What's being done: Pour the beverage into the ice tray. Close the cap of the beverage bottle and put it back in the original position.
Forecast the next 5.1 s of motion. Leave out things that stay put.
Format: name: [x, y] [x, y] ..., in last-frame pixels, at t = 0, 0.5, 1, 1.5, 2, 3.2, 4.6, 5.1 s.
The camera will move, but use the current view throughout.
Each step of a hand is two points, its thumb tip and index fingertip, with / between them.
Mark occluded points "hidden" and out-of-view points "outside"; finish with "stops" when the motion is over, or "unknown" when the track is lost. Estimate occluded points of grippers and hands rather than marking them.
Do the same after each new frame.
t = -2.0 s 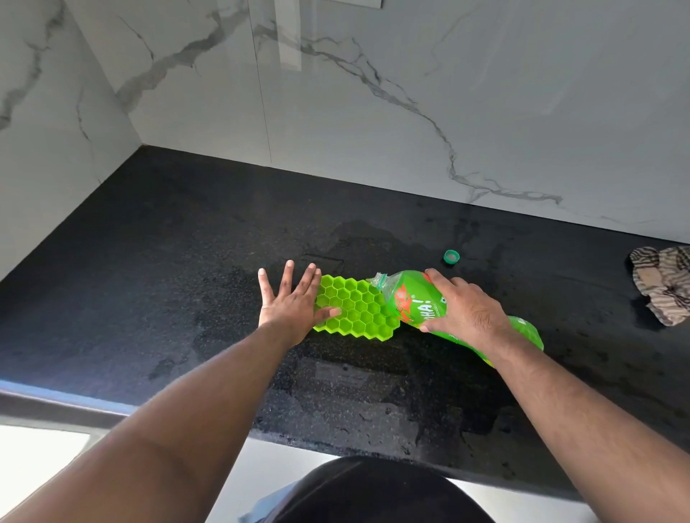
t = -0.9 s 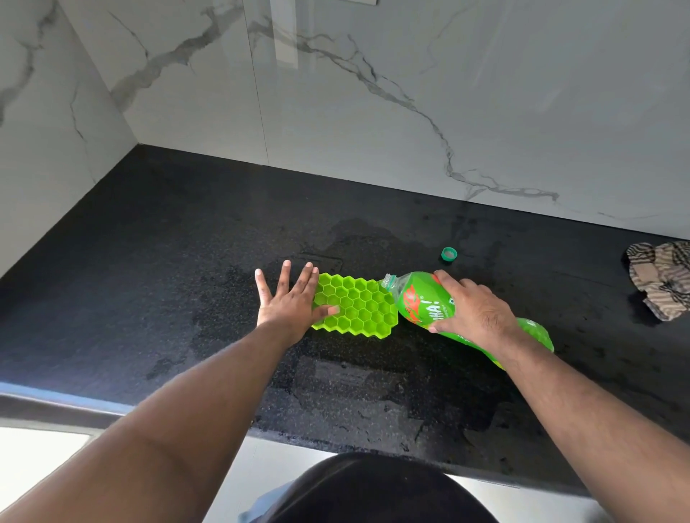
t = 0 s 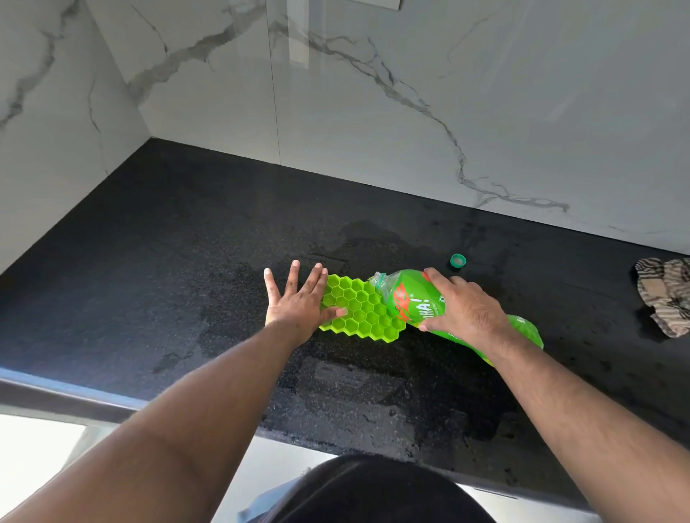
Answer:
green beverage bottle: [453, 313] [441, 310] [433, 306] [424, 304] [414, 301] [452, 301] [504, 277] [504, 277]
green bottle cap: [458, 261] [458, 261] [458, 261] [458, 261] [458, 261] hidden hidden [474, 214]
left hand: [345, 306]/[323, 265] [345, 306]/[323, 265] [345, 306]/[322, 265] [347, 306]/[305, 250] [348, 306]/[303, 247] [407, 315]/[358, 277] unknown
right hand: [419, 328]/[427, 268] [409, 326]/[416, 266] [402, 323]/[408, 263] [394, 323]/[397, 263] [384, 319]/[389, 259] [428, 303]/[455, 251] [492, 354]/[497, 320] [527, 301]/[539, 268]

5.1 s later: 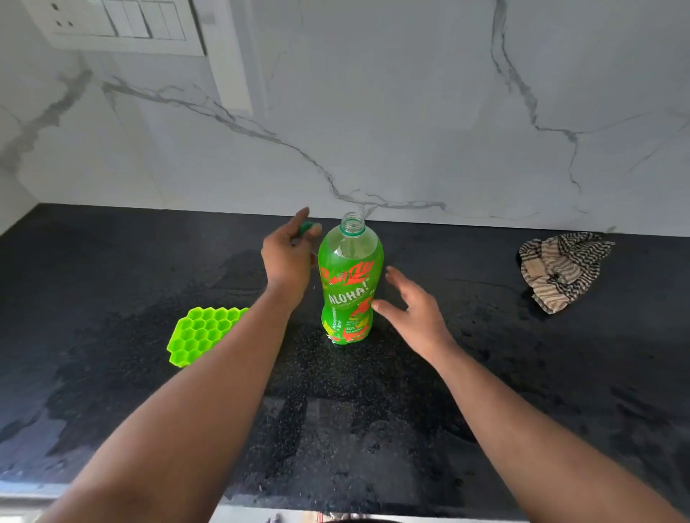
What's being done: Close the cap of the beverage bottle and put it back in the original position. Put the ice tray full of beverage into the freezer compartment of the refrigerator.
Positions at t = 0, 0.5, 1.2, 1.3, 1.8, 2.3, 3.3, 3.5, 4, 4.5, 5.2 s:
green beverage bottle: [349, 284] [350, 290] [355, 292] [355, 292] [353, 288] [353, 288] [346, 273] [340, 252] [340, 237] stops
green bottle cap: [305, 229] [349, 205] [356, 216] [358, 216] [358, 220] [354, 222] [351, 207] [344, 189] [343, 177] stops
green honeycomb ice tray: [217, 335] [217, 335] [217, 335] [217, 335] [217, 335] [217, 335] [217, 335] [217, 335] [226, 337] [230, 337] [319, 338]
left hand: [316, 229]/[306, 214] [365, 205]/[354, 199] [377, 211]/[344, 217] [373, 212]/[352, 213] [334, 203]/[308, 165] [336, 207]/[330, 210] [324, 207]/[321, 186] [264, 249]/[260, 237] [184, 327]/[173, 340] [190, 323]/[179, 331] [274, 305]/[270, 315]
right hand: [373, 304]/[386, 270] [345, 251]/[355, 210] [349, 255]/[357, 221] [350, 254]/[359, 218] [351, 254]/[361, 214] [351, 256]/[361, 219] [328, 267]/[350, 211] [323, 244]/[348, 196] [308, 299]/[316, 305] [280, 344]/[274, 346] [378, 371]/[368, 371]

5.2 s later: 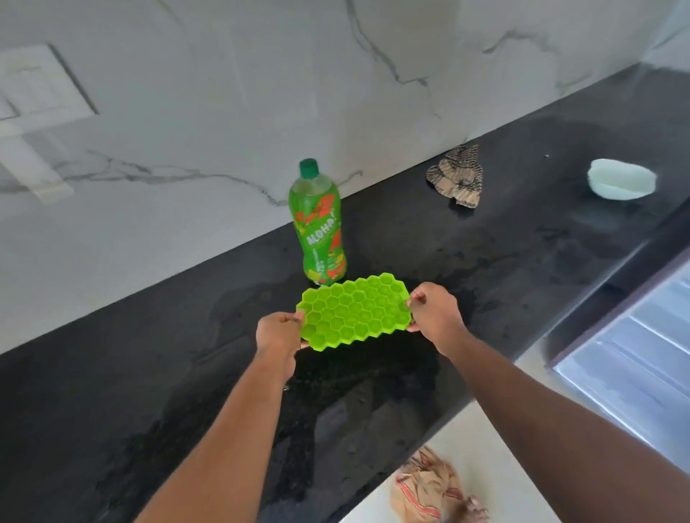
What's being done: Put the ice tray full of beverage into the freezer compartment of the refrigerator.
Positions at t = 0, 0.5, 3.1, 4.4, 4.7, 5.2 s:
green honeycomb ice tray: [354, 312] [544, 274] outside outside stops
left hand: [299, 312]/[304, 321] [474, 262]/[479, 270] outside outside outside outside
right hand: [416, 300]/[411, 303] [613, 290]/[607, 291] outside outside outside outside

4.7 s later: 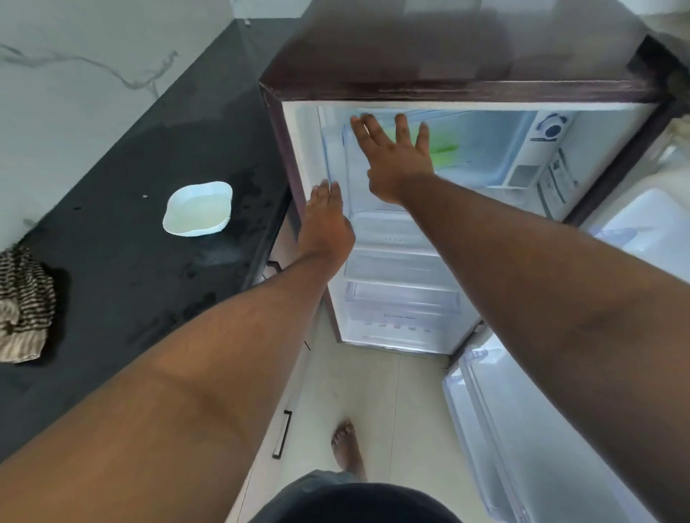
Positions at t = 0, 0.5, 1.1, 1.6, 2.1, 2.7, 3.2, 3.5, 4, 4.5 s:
translucent freezer compartment door: [420, 156] [420, 145] [426, 141] [426, 141] [426, 141] [426, 141] [426, 141] [426, 141] [426, 141] hidden
maroon refrigerator door: [598, 345] [598, 345] [598, 345] [598, 345] [598, 345] [625, 380] [591, 434] [575, 407] [475, 303] [464, 251]
left hand: [335, 212]/[326, 175] [340, 192]/[337, 149] [349, 189]/[345, 143] [405, 233]/[391, 174] [436, 376]/[403, 304] outside outside unknown
right hand: [378, 165]/[359, 112] [371, 157]/[365, 105] [396, 193]/[400, 151] [423, 233]/[454, 177] [469, 380]/[500, 299] outside unknown

